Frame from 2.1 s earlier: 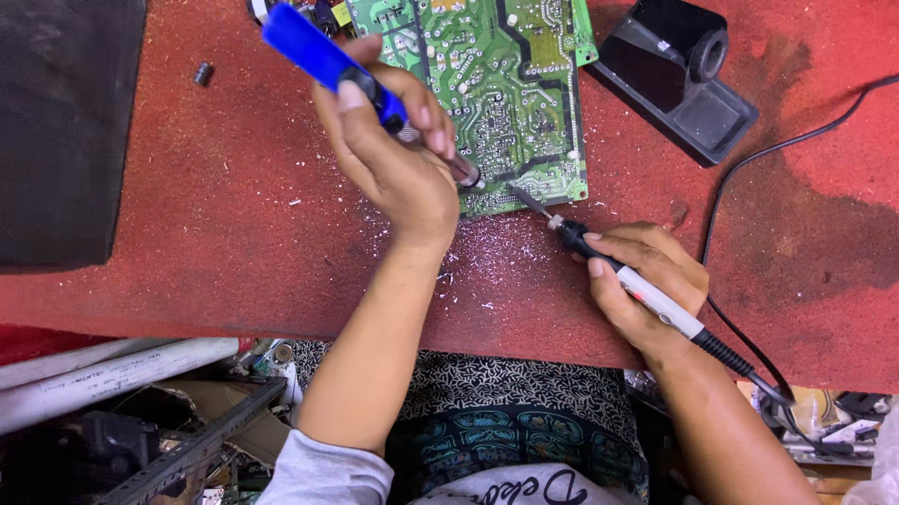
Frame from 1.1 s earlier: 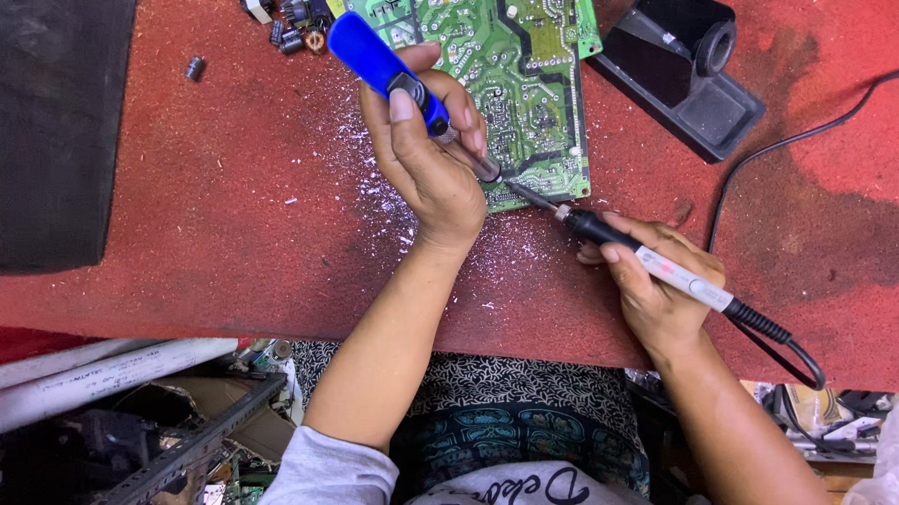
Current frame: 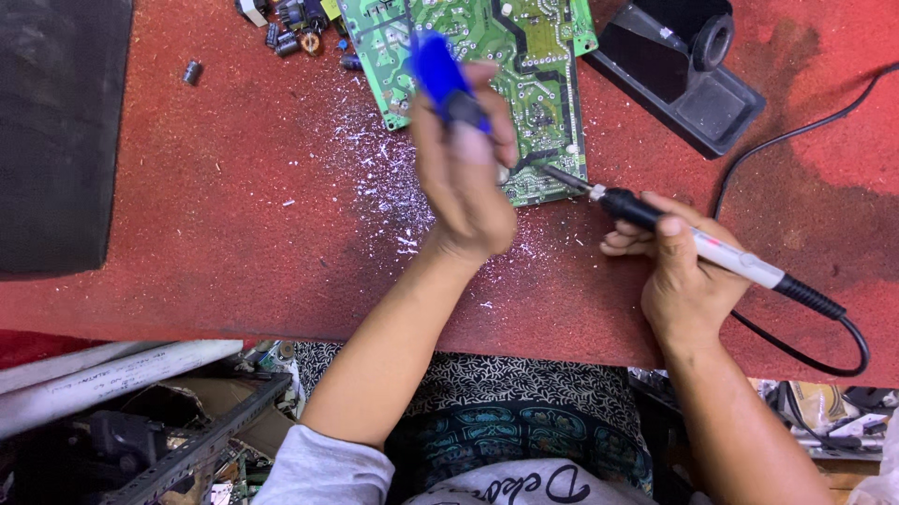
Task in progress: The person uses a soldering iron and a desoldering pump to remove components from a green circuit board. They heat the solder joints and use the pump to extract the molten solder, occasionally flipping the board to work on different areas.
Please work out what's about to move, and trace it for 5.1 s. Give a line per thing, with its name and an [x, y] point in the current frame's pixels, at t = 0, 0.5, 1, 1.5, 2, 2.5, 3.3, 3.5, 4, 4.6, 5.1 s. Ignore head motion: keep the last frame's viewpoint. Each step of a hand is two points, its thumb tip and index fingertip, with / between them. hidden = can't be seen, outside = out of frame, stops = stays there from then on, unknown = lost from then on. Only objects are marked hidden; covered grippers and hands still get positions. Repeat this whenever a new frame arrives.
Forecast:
blue and silver desoldering pump: [461, 109] [450, 104] [330, 90] [338, 90] [412, 223] [420, 107] [467, 86] [460, 80] [433, 86] [413, 73] [435, 76]
black and white soldering iron: [677, 233] [708, 240] [703, 241] [680, 237] [632, 202] [723, 38] outside outside outside outside outside
green circuit board with black stripes: [511, 87] [511, 87] [511, 87] [511, 87] [500, 84] [537, 14] outside outside outside outside [509, 0]
left hand: [459, 125]/[493, 82] [481, 128]/[472, 89] [307, 69]/[314, 25] [308, 73]/[340, 38] [453, 227]/[454, 200] [488, 86]/[446, 53] [536, 49]/[492, 36] [525, 44]/[484, 34] [498, 59]/[454, 41] [541, 80]/outside [528, 36]/outside
right hand: [664, 215]/[648, 194] [694, 224]/[675, 194] [690, 229]/[669, 200] [651, 237]/[677, 201] [580, 222]/[605, 167] [568, 109]/outside [545, 32]/outside [548, 42]/outside [543, 49]/outside [578, 19]/outside [590, 29]/outside

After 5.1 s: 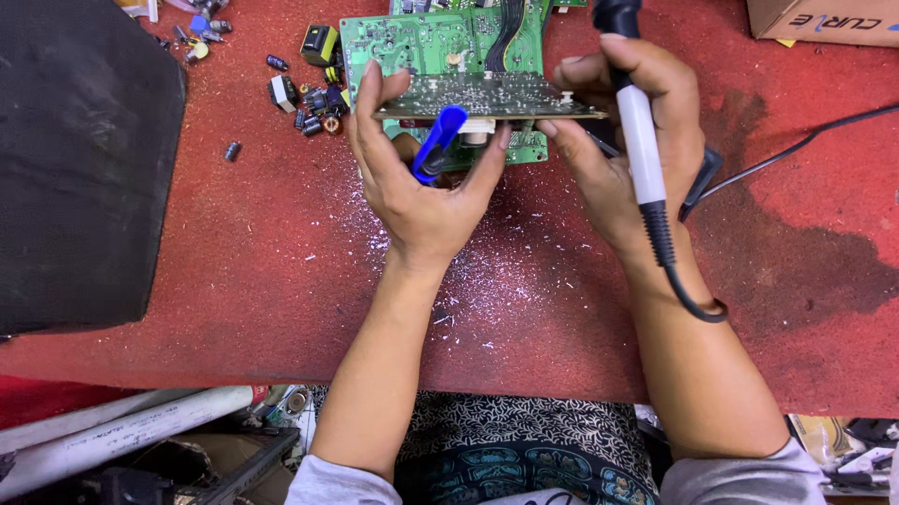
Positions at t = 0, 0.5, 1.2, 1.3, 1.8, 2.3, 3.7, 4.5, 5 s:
blue and silver desoldering pump: [433, 157] [441, 166] [468, 274] [468, 276] [483, 290] [495, 284] [487, 286] [416, 292] [332, 263]
black and white soldering iron: [631, 95] [639, 101] [622, 182] [623, 192] [634, 201] [607, 223] [594, 235] [584, 249] [727, 233]
green circuit board with black stripes: [489, 98] [488, 103] [491, 148] [492, 152] [497, 158] [499, 162] [488, 164] stops
left hand: [504, 124]/[369, 71] [503, 134]/[379, 77] [465, 233]/[471, 236] [463, 230]/[469, 238] [473, 239]/[485, 234] [499, 239]/[493, 242] [489, 239]/[492, 247] [454, 263]/[445, 238] [303, 217]/[333, 212]
right hand: [548, 122]/[617, 49] [556, 129]/[616, 61] [551, 213]/[593, 164] [548, 220]/[595, 173] [559, 226]/[610, 175] [532, 238]/[578, 197] [536, 246]/[566, 212] [546, 261]/[556, 225] [757, 228]/[691, 198]

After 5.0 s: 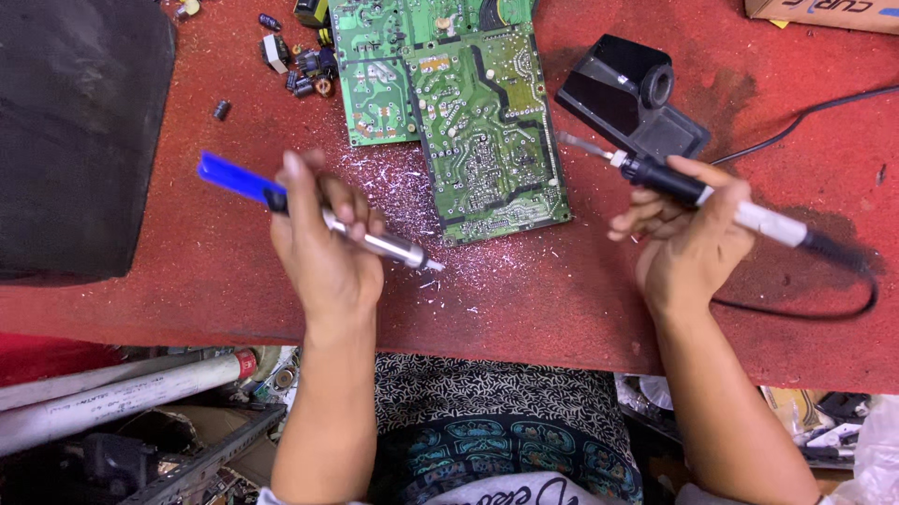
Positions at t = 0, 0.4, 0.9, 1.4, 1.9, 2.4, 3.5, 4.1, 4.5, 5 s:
blue and silver desoldering pump: [320, 213] [372, 129] [379, 142] [394, 143] [400, 146] stops
black and white soldering iron: [709, 198] [648, 225] [640, 227] [610, 266] [575, 297] [579, 300] [585, 296] [586, 295] [591, 290] [612, 266]
left hand: [291, 164]/[322, 162] [352, 100]/[349, 79] [366, 120]/[368, 96] [399, 126]/[392, 102] [413, 133]/[398, 101] stops
right hand: [738, 190]/[677, 165] [616, 201]/[621, 204] [612, 205]/[617, 213] [574, 243]/[589, 244] [542, 272]/[559, 269] [548, 272]/[561, 267] [553, 268]/[568, 266] [552, 269]/[569, 266] [559, 262]/[578, 265] [576, 234]/[595, 244]

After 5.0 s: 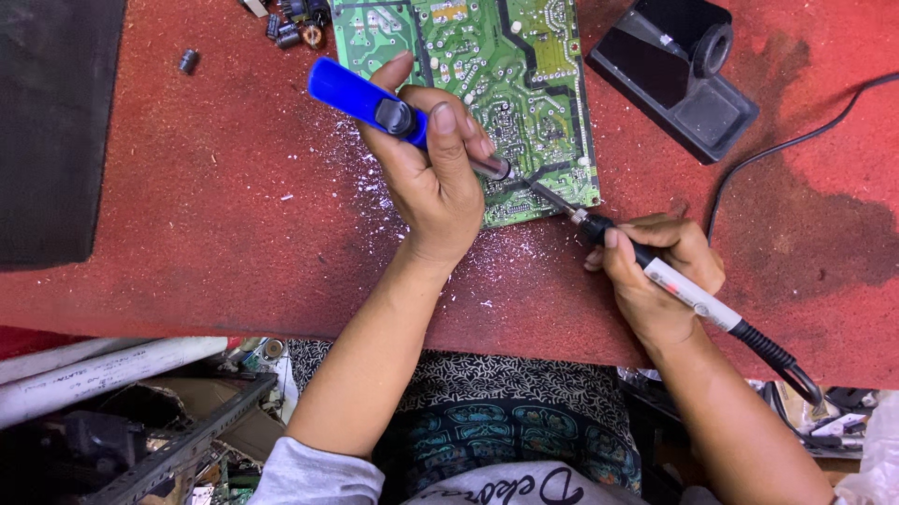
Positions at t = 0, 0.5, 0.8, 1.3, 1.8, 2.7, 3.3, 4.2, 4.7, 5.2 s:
black and white soldering iron: [652, 267] [650, 262] [677, 232] [677, 222] [671, 223] [621, 297] [594, 310] [598, 306] [615, 300] [608, 302]
right hand: [611, 228]/[632, 240] [608, 233]/[629, 236] [648, 200]/[663, 215] [650, 190]/[658, 209] [644, 192]/[655, 216] [578, 274]/[606, 265] [557, 289]/[579, 276] [559, 280]/[585, 272] [575, 275]/[602, 268] [569, 281]/[591, 269]

